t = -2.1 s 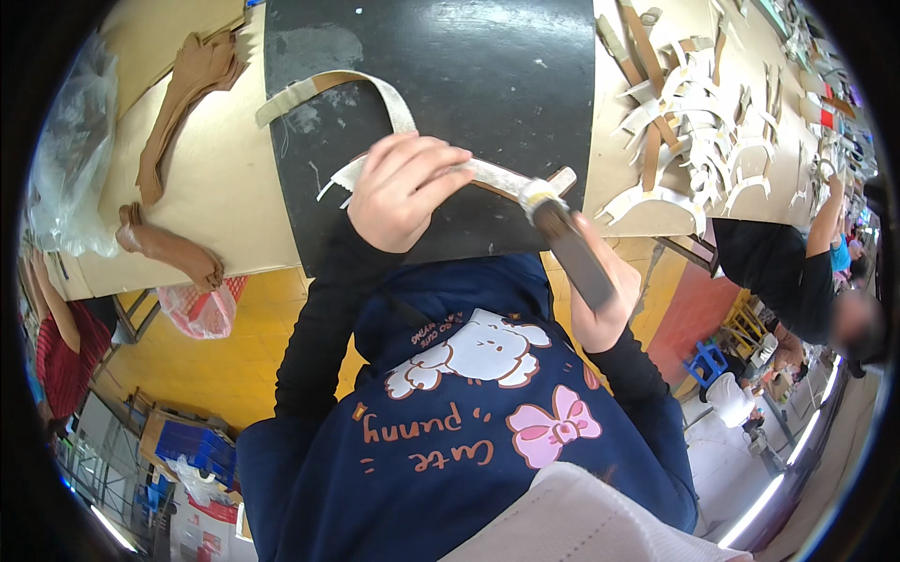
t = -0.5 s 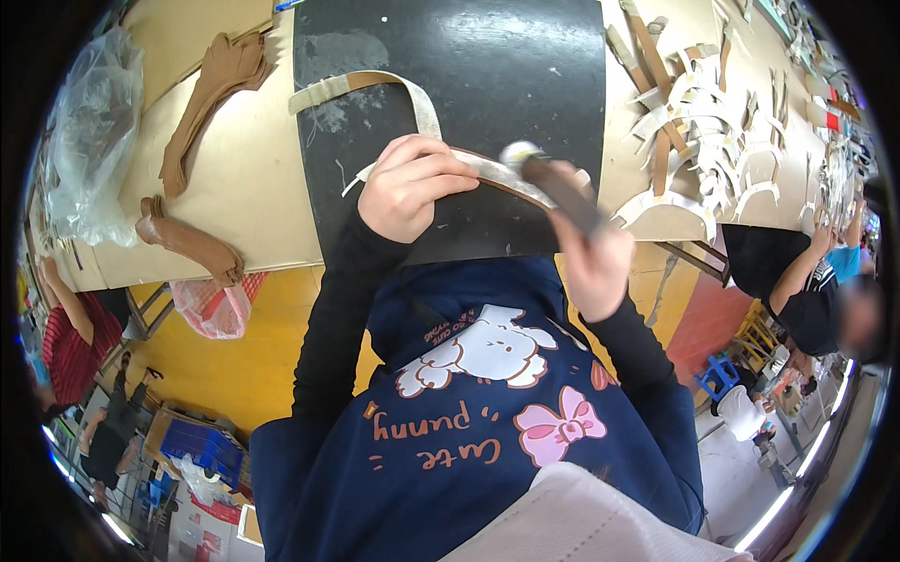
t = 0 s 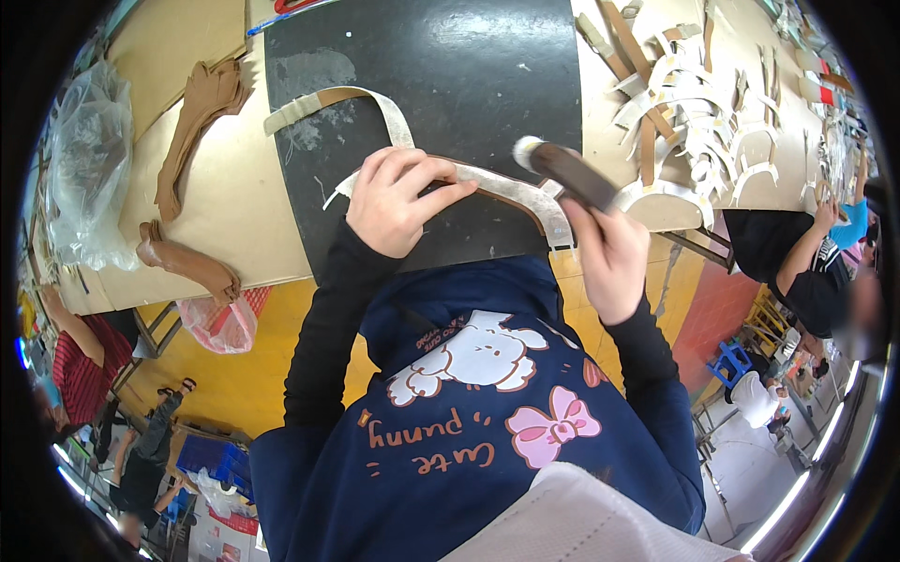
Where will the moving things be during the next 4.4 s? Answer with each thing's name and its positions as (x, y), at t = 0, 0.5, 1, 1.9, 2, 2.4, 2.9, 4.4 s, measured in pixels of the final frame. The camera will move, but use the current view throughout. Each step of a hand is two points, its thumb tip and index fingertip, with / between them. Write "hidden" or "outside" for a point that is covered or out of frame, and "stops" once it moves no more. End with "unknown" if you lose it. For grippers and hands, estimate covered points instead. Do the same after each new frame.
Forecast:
hammer with dark wooden handle: (574, 176) (562, 199) (554, 203) (494, 172) (525, 163) (551, 195) (638, 139) (656, 197)
white and tan leather sandal strap: (475, 177) (471, 177) (451, 171) (441, 172) (442, 171) (441, 170) (471, 181) (399, 174)
left hand: (433, 197)/(465, 183) (457, 213)/(487, 183) (414, 199)/(436, 176) (404, 202)/(431, 188) (403, 202)/(427, 190) (402, 194)/(421, 184) (495, 203)/(513, 168) (375, 191)/(377, 147)
right hand: (569, 211)/(565, 166) (569, 226)/(556, 180) (533, 205)/(517, 160) (518, 196)/(498, 151) (522, 197)/(508, 147) (522, 207)/(511, 156) (629, 152)/(637, 122) (451, 189)/(419, 144)

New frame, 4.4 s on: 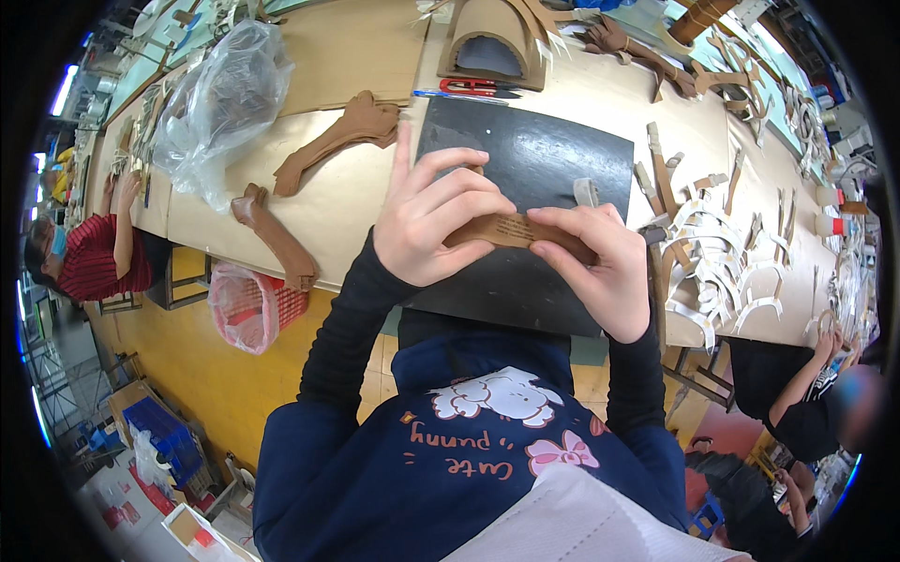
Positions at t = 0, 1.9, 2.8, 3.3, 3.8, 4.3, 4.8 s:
white and tan leather sandal strap: (512, 230) (524, 293) (524, 281) (520, 296) (520, 306) (518, 310) (514, 313)
left hand: (486, 239)/(507, 209) (510, 299)/(517, 298) (511, 277)/(518, 267) (507, 288)/(511, 279) (507, 292)/(517, 287) (499, 298)/(509, 293) (497, 302)/(504, 298)
right hand: (539, 251)/(533, 215) (539, 286)/(533, 285) (546, 277)/(539, 263) (539, 289)/(531, 279) (539, 295)/(530, 290) (522, 287)/(517, 300) (522, 300)/(518, 304)

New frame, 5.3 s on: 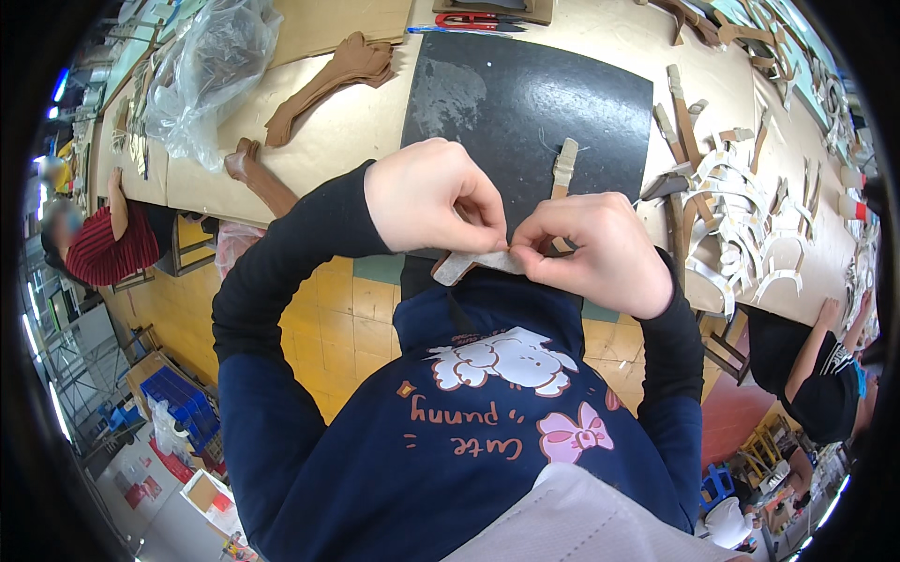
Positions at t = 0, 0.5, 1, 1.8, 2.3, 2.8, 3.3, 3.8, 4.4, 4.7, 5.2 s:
white and tan leather sandal strap: (503, 261) (571, 187) (558, 228) (509, 187) (529, 202) (527, 231) (552, 206) (550, 207) (555, 196) (553, 193) (552, 188)
left hand: (491, 245)/(489, 240) (489, 244)/(502, 234) (538, 258)/(533, 260) (483, 187)/(424, 160) (490, 202)/(438, 88) (506, 240)/(471, 119) (527, 205)/(527, 164) (531, 213)/(532, 204) (536, 209)/(536, 203) (535, 205)/(537, 197) (535, 199)/(534, 194)
right hand: (530, 256)/(531, 249) (547, 236)/(547, 231) (575, 253)/(587, 255) (540, 193)/(527, 185) (561, 216)/(568, 195) (552, 231)/(566, 224) (565, 213)/(560, 212) (565, 211)/(558, 211) (568, 193)/(556, 193) (569, 191)/(556, 188) (565, 197)/(555, 199)

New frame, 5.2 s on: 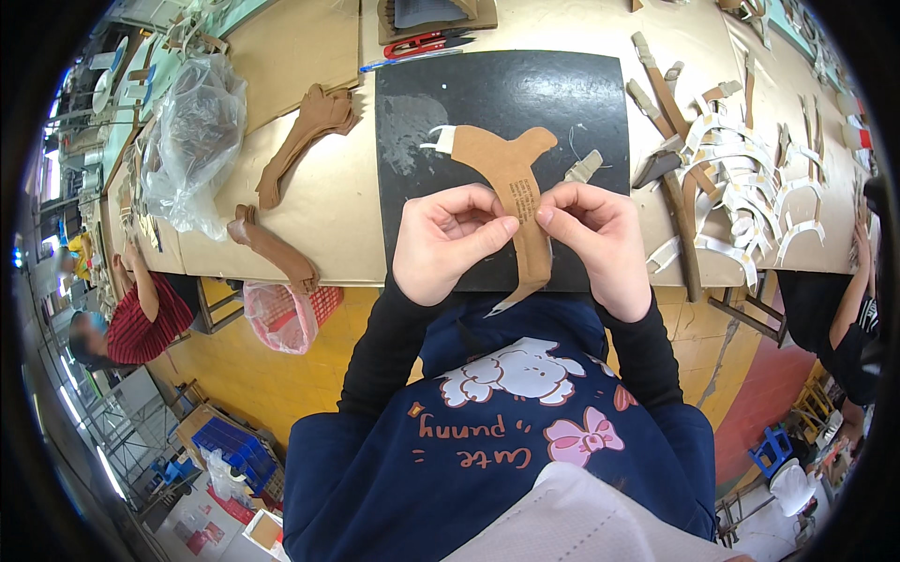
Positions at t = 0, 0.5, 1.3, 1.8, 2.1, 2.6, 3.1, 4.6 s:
white and tan leather sandal strap: (525, 205) (548, 195) (538, 209) (528, 215) (527, 224) (535, 286) (533, 283) (530, 211)
left hand: (509, 222)/(509, 215) (531, 222)/(530, 212) (521, 227)/(521, 220) (511, 233)/(511, 225) (513, 247)/(510, 226) (498, 275)/(521, 289) (497, 281)/(517, 283) (513, 225)/(501, 232)
right hand: (539, 212)/(532, 216) (558, 207)/(546, 202) (549, 221)/(545, 219) (539, 236)/(541, 232) (544, 245)/(554, 234) (547, 275)/(554, 269) (547, 272)/(554, 269) (542, 221)/(532, 223)

